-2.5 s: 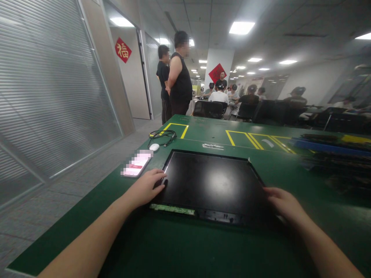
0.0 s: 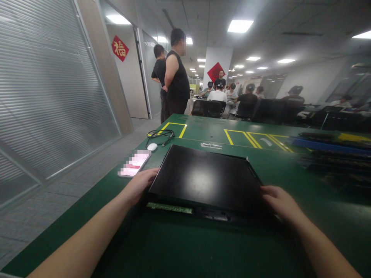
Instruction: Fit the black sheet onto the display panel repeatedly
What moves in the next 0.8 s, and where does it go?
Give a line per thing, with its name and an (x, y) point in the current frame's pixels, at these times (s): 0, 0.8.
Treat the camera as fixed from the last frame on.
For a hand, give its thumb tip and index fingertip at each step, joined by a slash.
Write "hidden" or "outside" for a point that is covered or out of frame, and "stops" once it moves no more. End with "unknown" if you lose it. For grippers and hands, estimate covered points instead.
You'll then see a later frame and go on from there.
black sheet: (206, 178) (206, 169)
left hand: (162, 174)/(167, 170) (165, 172)/(166, 158)
right hand: (264, 195)/(259, 188) (262, 186)/(260, 185)

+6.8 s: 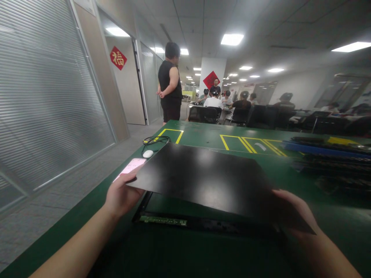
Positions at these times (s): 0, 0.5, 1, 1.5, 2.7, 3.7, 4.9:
black sheet: (208, 179) (193, 171) (191, 171) (197, 177) (201, 180) (202, 181) (202, 182)
left hand: (138, 174)/(147, 160) (133, 172)/(143, 158) (142, 180)/(148, 163) (148, 184)/(152, 169) (154, 186)/(157, 170) (155, 188)/(159, 173) (158, 177)/(160, 173)

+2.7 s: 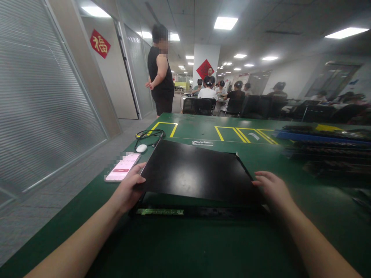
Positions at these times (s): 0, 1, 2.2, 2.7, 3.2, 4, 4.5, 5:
left hand: (148, 180)/(151, 164) (149, 182)/(153, 167) (153, 171)/(155, 166) stops
right hand: (257, 177)/(255, 175) (254, 180)/(253, 178) (254, 181)/(252, 180) (254, 181)/(251, 181) (254, 181)/(251, 182) (252, 183)/(250, 184) stops

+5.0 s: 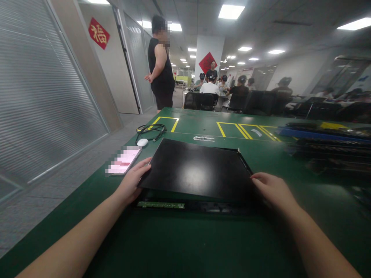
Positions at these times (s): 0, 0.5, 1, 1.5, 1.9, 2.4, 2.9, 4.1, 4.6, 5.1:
right hand: (253, 179)/(250, 181) (254, 179)/(250, 181) (254, 179)/(250, 181) (255, 178)/(252, 173) (255, 178)/(253, 172) (255, 179)/(252, 175) (254, 179)/(250, 178) (255, 178)/(251, 177) (257, 178)/(253, 176) (254, 183)/(249, 180)

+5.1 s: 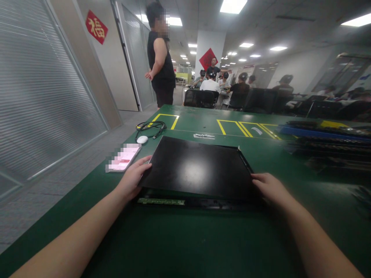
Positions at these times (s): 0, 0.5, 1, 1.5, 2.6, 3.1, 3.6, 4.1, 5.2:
left hand: (154, 166)/(155, 156) (155, 166)/(156, 156) (155, 166)/(156, 158) (156, 170)/(156, 164) (155, 193)/(161, 172) (152, 195)/(163, 177) (152, 194)/(165, 179) (156, 179)/(158, 173) (148, 177)/(154, 173)

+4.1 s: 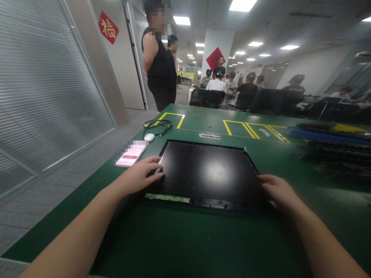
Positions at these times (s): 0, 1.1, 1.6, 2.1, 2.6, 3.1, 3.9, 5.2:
left hand: (162, 176)/(164, 170) (154, 173)/(160, 170) (158, 173)/(160, 170) (155, 190)/(161, 168) (156, 190)/(168, 177) (156, 190)/(168, 179) (155, 173)/(156, 167) (162, 164)/(155, 154)

